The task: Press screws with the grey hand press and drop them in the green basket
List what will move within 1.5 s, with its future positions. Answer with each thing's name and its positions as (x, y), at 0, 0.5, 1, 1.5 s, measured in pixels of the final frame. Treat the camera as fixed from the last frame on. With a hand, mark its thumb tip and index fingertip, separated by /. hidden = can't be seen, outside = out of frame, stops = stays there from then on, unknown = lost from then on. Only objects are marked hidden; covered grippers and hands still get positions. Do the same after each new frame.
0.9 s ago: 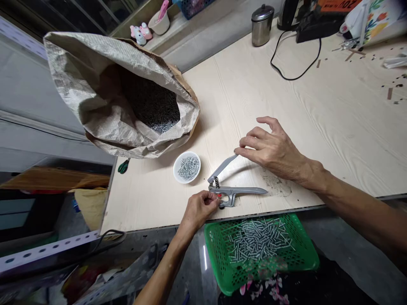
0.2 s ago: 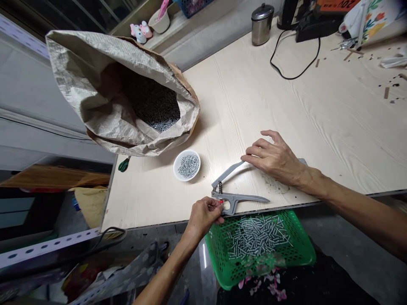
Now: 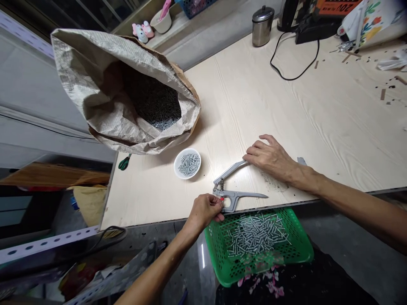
grey hand press: (233, 192) (233, 192) (233, 193) (237, 182)
left hand: (222, 206)/(223, 208) (222, 206)/(224, 209) (224, 199)/(222, 197) (241, 186)/(240, 176)
right hand: (252, 154)/(249, 160) (253, 203)/(244, 166) (251, 197)/(247, 173) (246, 182)/(244, 177)

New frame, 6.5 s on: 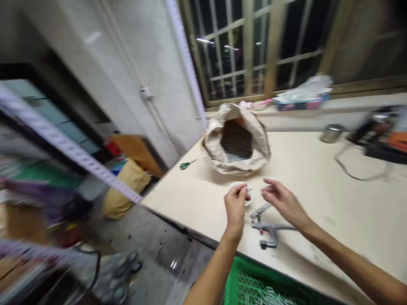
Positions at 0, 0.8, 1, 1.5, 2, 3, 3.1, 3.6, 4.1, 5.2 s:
grey hand press: (270, 226) (270, 226) (270, 226) (277, 221) (282, 228) (283, 232) (282, 231) (285, 234) (283, 230) (279, 226)
small metal screw: hidden (243, 189) (241, 185) (261, 224) (268, 235) (268, 241) (268, 240) (269, 244) stops
left hand: (250, 184)/(251, 184) (244, 191)/(247, 190) (242, 185)/(241, 185) (266, 227)/(261, 226) (273, 233)/(266, 237) (272, 244)/(268, 245) (272, 244)/(268, 245) (275, 249)/(267, 249) stops
right hand: (259, 189)/(258, 181) (247, 188)/(242, 186) (245, 184)/(241, 181) (293, 230)/(290, 227) (304, 236)/(300, 241) (300, 237)/(299, 247) (299, 238)/(299, 247) (295, 220)/(286, 219) (291, 244)/(283, 244) (284, 249)/(278, 238)

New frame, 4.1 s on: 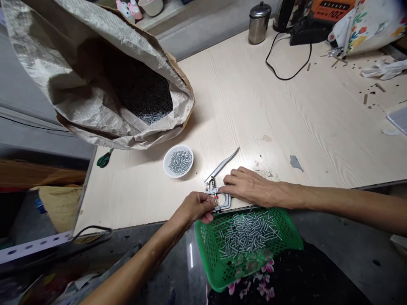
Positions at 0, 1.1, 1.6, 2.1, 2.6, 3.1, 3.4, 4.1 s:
grey hand press: (221, 184) (216, 184) (214, 184) (225, 187) (225, 190) (230, 156) (230, 156) (229, 162)
small metal screw: (216, 202) (216, 203) (216, 203) (217, 202) (216, 204) (233, 190) (227, 184) (217, 173)
left hand: (223, 204)/(214, 209) (222, 203)/(215, 209) (221, 203)/(217, 207) (220, 200)/(218, 207) (218, 204)/(218, 206) (224, 195)/(224, 189) (229, 195)/(235, 189) (219, 173)/(217, 175)
right hand: (231, 193)/(226, 195) (224, 204)/(219, 194) (222, 210)/(213, 200) (234, 189)/(238, 187) (235, 194)/(234, 192) (239, 159)/(240, 162) (240, 161)/(238, 160) (238, 168)/(237, 166)

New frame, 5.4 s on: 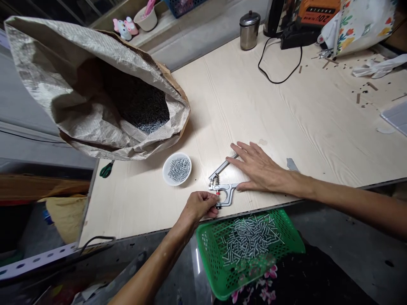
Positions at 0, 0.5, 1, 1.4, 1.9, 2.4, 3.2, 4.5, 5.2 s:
grey hand press: (227, 186) (227, 186) (237, 182) (234, 182) (218, 190) (218, 189) (229, 187) (228, 185) (228, 188)
left hand: (220, 198)/(220, 201) (218, 199)/(217, 206) (239, 192)/(239, 171) (239, 182)/(237, 185) (245, 203)/(246, 192) (199, 195)/(203, 201) (212, 217)/(214, 210) (215, 202)/(218, 205) (224, 203)/(219, 208)
right hand: (236, 188)/(228, 162) (242, 188)/(229, 169) (245, 193)/(239, 176) (238, 179)/(243, 185) (235, 162)/(235, 166) (232, 157)/(232, 163) (236, 154)/(237, 160) (238, 186)/(239, 187) (245, 186)/(243, 193)

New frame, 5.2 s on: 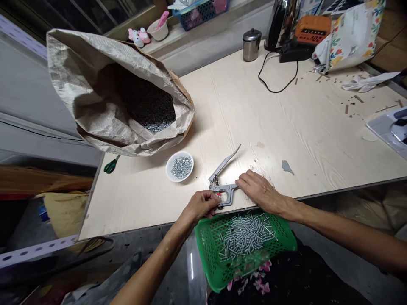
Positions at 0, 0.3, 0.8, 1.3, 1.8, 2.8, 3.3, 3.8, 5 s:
grey hand press: (227, 186) (227, 186) (223, 185) (226, 186) (228, 184) (225, 191) (227, 190) (226, 190) (232, 179)
left hand: (223, 199)/(218, 204) (225, 200)/(219, 203) (223, 198)/(220, 202) (220, 194)/(218, 199) (216, 198)/(215, 203) (221, 204)/(214, 210) (222, 204)/(214, 209) (223, 203)/(214, 209) (239, 179)/(234, 179)
right hand: (243, 184)/(241, 190) (244, 183)/(241, 189) (227, 203)/(219, 195) (234, 191)/(227, 186) (236, 188)/(236, 187) (235, 191)/(233, 191) (236, 193)/(231, 187) (241, 193)/(233, 171) (237, 176)/(240, 178)

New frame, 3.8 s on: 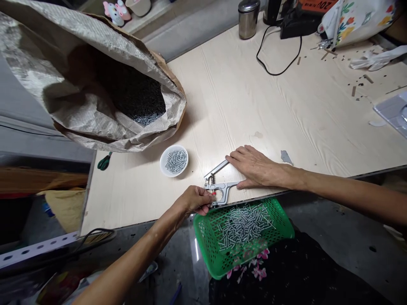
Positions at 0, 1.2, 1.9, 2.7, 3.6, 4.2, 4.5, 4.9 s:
grey hand press: (223, 184) (229, 173) (219, 178) (216, 179) (216, 179) (216, 179) (216, 179) (214, 175)
small metal screw: hidden hidden hidden hidden (175, 169) (195, 182) (184, 187) (195, 187)
left hand: (219, 197)/(211, 203) (235, 172)/(230, 172) (213, 190)/(209, 198) (176, 173)/(178, 169) (175, 170)/(176, 166) (198, 183)/(198, 181) (188, 187)/(186, 185) (198, 190)/(196, 186)
right hand: (237, 186)/(229, 164) (234, 169)/(237, 170) (231, 175)/(231, 177) (233, 173)/(230, 177) (216, 173)/(213, 169) (195, 179)/(198, 182) (171, 170)/(169, 169) (217, 173)/(220, 174)

